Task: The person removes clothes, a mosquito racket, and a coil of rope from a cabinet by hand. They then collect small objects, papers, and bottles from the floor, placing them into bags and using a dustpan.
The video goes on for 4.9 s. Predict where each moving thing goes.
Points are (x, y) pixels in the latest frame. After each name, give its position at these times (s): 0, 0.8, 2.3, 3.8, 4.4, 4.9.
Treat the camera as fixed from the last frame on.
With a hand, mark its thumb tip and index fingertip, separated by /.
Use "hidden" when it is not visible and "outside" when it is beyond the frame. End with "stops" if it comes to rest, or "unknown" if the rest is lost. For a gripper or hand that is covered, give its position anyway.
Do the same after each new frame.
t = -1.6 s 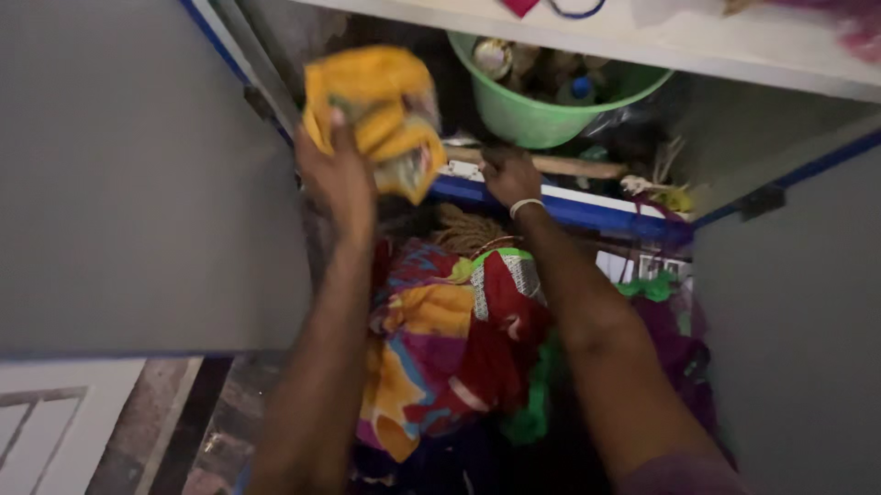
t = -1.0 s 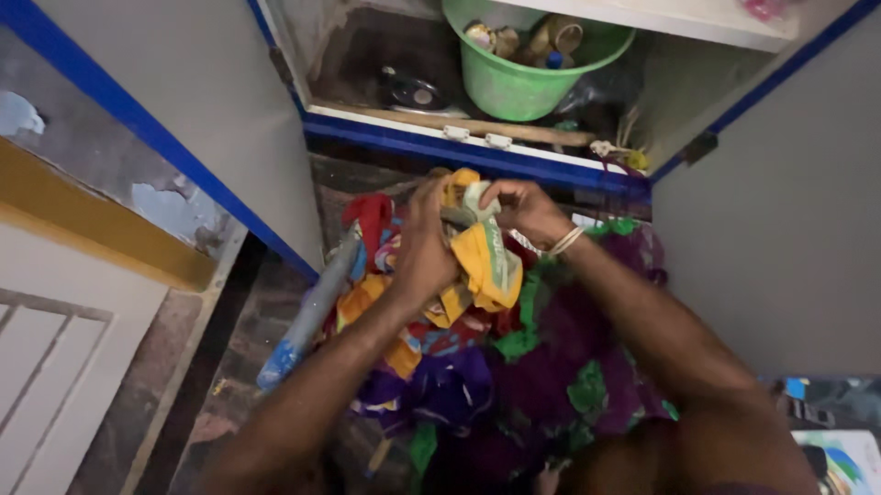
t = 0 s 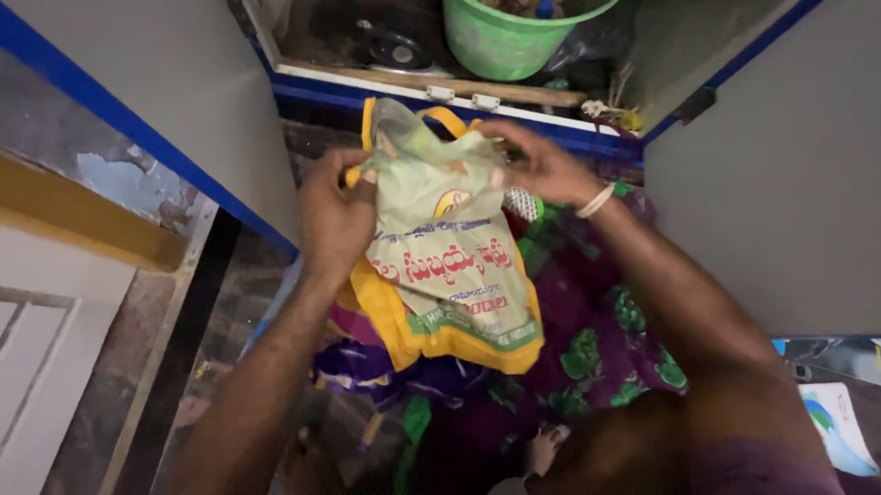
yellow and cream printed bag: (443, 247) (440, 139) (566, 190) (635, 353) (629, 321) (629, 321)
green mosquito racket paired with red racket: (520, 203) (520, 203) (520, 203) (520, 203) (520, 203) (486, 225)
multicoloured cloth bundle: (351, 319) (351, 319) (351, 319) (375, 269) (374, 278) (349, 320)
left hand: (373, 174)/(364, 157) (413, 192)/(364, 138) (437, 281)/(442, 261) (439, 264)/(448, 233) (439, 278)/(440, 242) (416, 317)/(411, 303)
right hand: (487, 184)/(478, 130) (525, 96)/(545, 89) (688, 91)/(673, 77) (611, 336)/(611, 317) (546, 225)/(549, 206) (514, 205)/(513, 186)

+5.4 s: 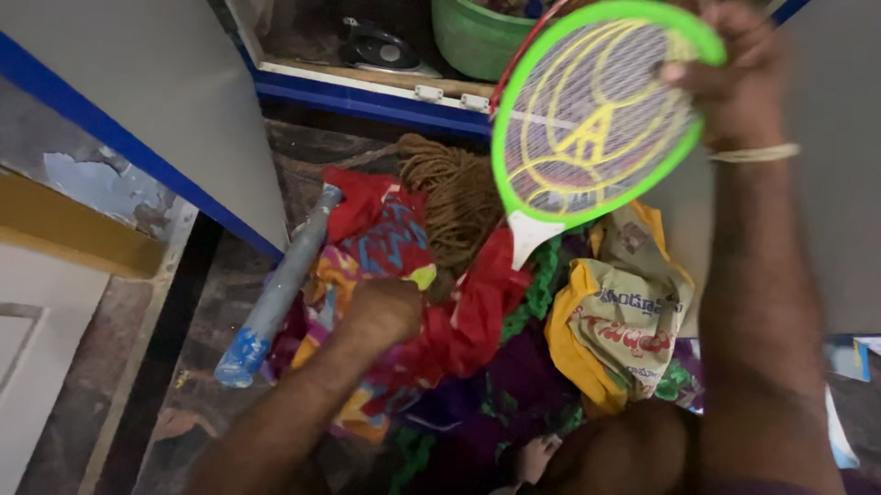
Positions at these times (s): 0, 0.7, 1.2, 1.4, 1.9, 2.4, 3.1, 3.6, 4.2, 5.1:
green mosquito racket paired with red racket: (585, 138) (702, 114) (687, 80) (620, 90) (561, 88) (572, 18) (573, 0) outside outside hidden
left hand: (409, 309)/(405, 302) (476, 260)/(451, 177) (451, 254)/(441, 222) (447, 279)/(441, 241) (429, 252)/(425, 206) (425, 127)/(427, 100) (408, 29)/outside (392, 5)/outside (464, 176)/(439, 143) (461, 188)/(442, 159)
right hand: (659, 66)/(684, 39) (858, 14)/outside outside (763, 17)/(769, 6) (639, 61)/(621, 52) (609, 50)/(601, 40) (593, 35)/(593, 27) (605, 19)/(586, 20) (601, 10)/(589, 10) outside

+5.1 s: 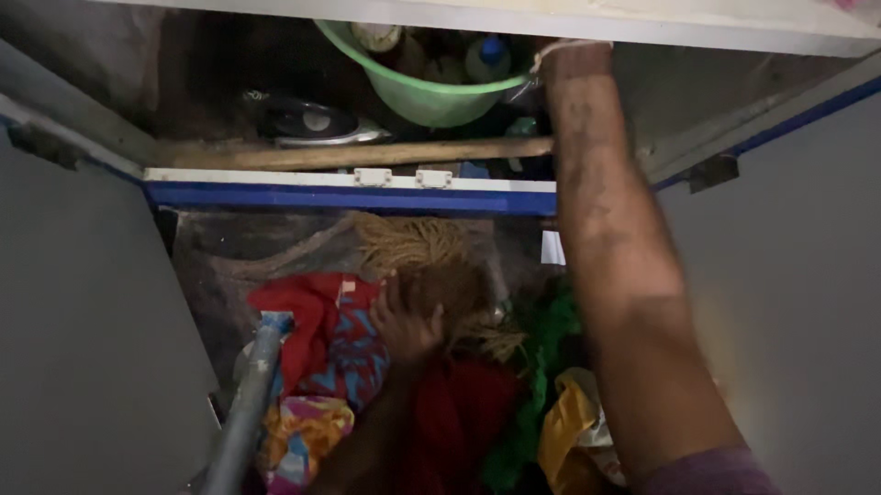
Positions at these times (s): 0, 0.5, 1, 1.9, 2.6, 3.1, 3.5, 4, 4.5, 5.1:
coil of brown rope: (434, 268) (434, 268) (434, 268) (434, 268) (434, 268) (434, 268) (434, 268) (402, 277) (448, 236) (428, 235)
black clothes iron: (311, 120) (311, 120) (311, 120) (290, 110) (353, 110) (338, 112) stops
left hand: (439, 302)/(411, 272) (440, 301)/(411, 273) (437, 299)/(408, 269) (326, 130)/(321, 113) (347, 101)/(334, 67) (365, 129)/(330, 65) (390, 330)/(372, 289) (349, 388)/(318, 353) (355, 383)/(324, 351) (393, 396)/(399, 338)

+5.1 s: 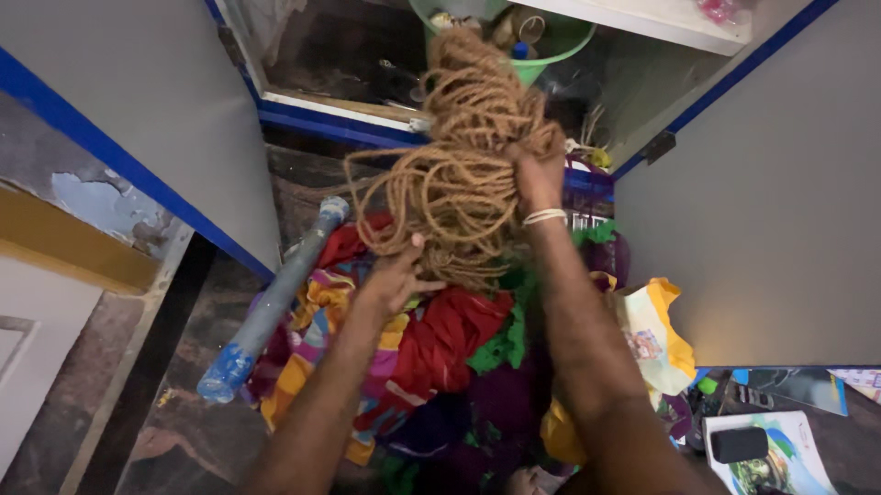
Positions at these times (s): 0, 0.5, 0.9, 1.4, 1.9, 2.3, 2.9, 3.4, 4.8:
coil of brown rope: (461, 165) (378, 171) (378, 174) (351, 64) (342, 40) (353, 42) (339, 45) (331, 36) (332, 45)
left hand: (427, 241)/(429, 230) (385, 203)/(389, 196) (389, 201)/(390, 194) (353, 77)/(351, 72) outside/(331, 13) (325, 1)/(314, 6) (360, 64)/(345, 52) (379, 99)/(375, 92) (397, 111)/(388, 101)
right hand: (506, 149)/(534, 120) (419, 182)/(467, 133) (408, 166)/(460, 130) (441, 250)/(459, 232) stops

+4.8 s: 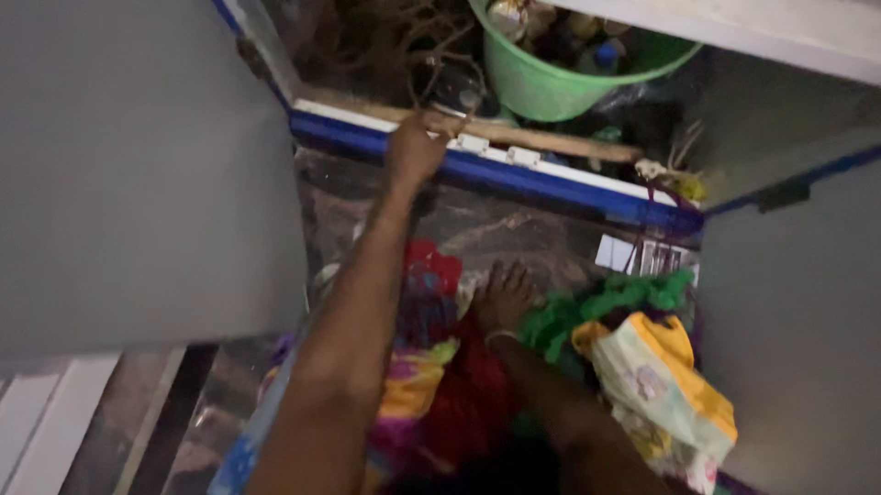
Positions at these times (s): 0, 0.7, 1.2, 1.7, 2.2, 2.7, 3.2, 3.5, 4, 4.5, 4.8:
metal hoe with blue-tipped handle: (262, 412) (262, 412) (262, 412) (283, 398) (281, 373) (252, 420) (266, 454) (273, 482) (269, 439) (240, 357) (242, 321)
multicoloured cloth bundle: (402, 392) (379, 388) (399, 394) (405, 364) (385, 373) (388, 367) (402, 361) (410, 355) (424, 343) (415, 325) (415, 325)
red cloth: (475, 392) (475, 392) (481, 372) (482, 397) (487, 384) stops
left hand: (446, 132)/(436, 118) (423, 315)/(409, 298) (387, 316)/(367, 290) (344, 295)/(333, 287) (319, 319)/(313, 312) (307, 348)/(282, 303) (321, 357)/(271, 300) (339, 346)/(276, 296) (353, 317)/(295, 263) (343, 279)/(299, 250) (353, 266)/(316, 232)
right hand: (481, 285)/(501, 260) (410, 302)/(406, 274) (463, 310)/(466, 295) (459, 292)/(440, 263) (430, 307)/(422, 297) (406, 280)/(407, 246) (430, 282)/(426, 245) (412, 328)/(400, 307) (453, 292)/(447, 279) (327, 417)/(324, 380) (374, 365)/(371, 324)

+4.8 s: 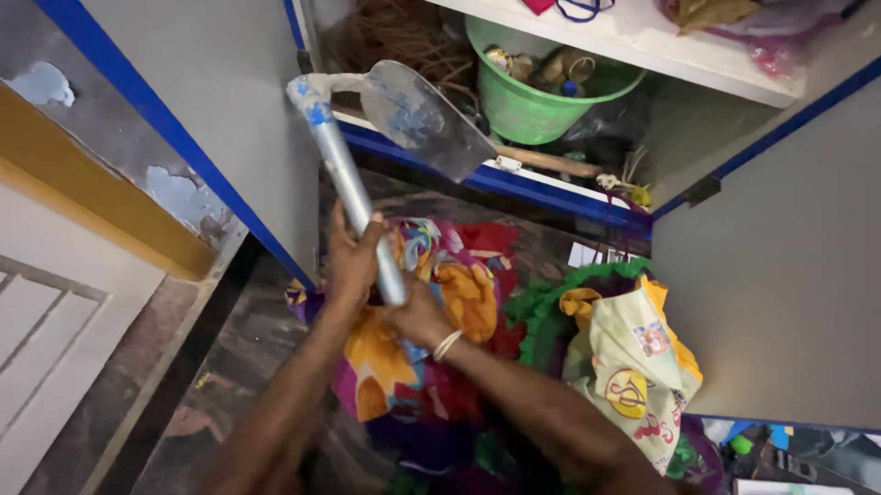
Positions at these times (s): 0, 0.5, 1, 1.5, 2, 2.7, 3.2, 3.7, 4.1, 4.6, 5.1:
metal hoe with blue-tipped handle: (344, 172) (369, 139) (384, 89) (390, 80) (398, 82) (431, 113) stops
multicoloured cloth bundle: (413, 316) (413, 316) (413, 316) (413, 316) (413, 316) (413, 316) (399, 329) (384, 341) (429, 276) (452, 182) (395, 192)
grey cabinet door with blue edge: (220, 103) (220, 103) (220, 103) (220, 103) (220, 103) (359, 87) (187, 159) stops
left hand: (379, 219)/(348, 195) (413, 288)/(379, 257) (407, 289)/(392, 264) (413, 299)/(391, 276) (410, 306)/(393, 275) (405, 284)/(382, 259) (396, 303)/(394, 302) (348, 249)/(336, 216) (363, 234)/(356, 210) (392, 209)/(355, 169) (337, 199)/(364, 190)
right hand: (385, 312)/(384, 280) (436, 245)/(446, 228) (473, 184)/(474, 166) (475, 145)/(464, 116) (464, 141)/(469, 123) (396, 237)/(382, 234) (386, 259)/(389, 247) (418, 304)/(421, 274) (475, 222)/(473, 205) (537, 163)/(517, 152) (476, 178)/(457, 177)

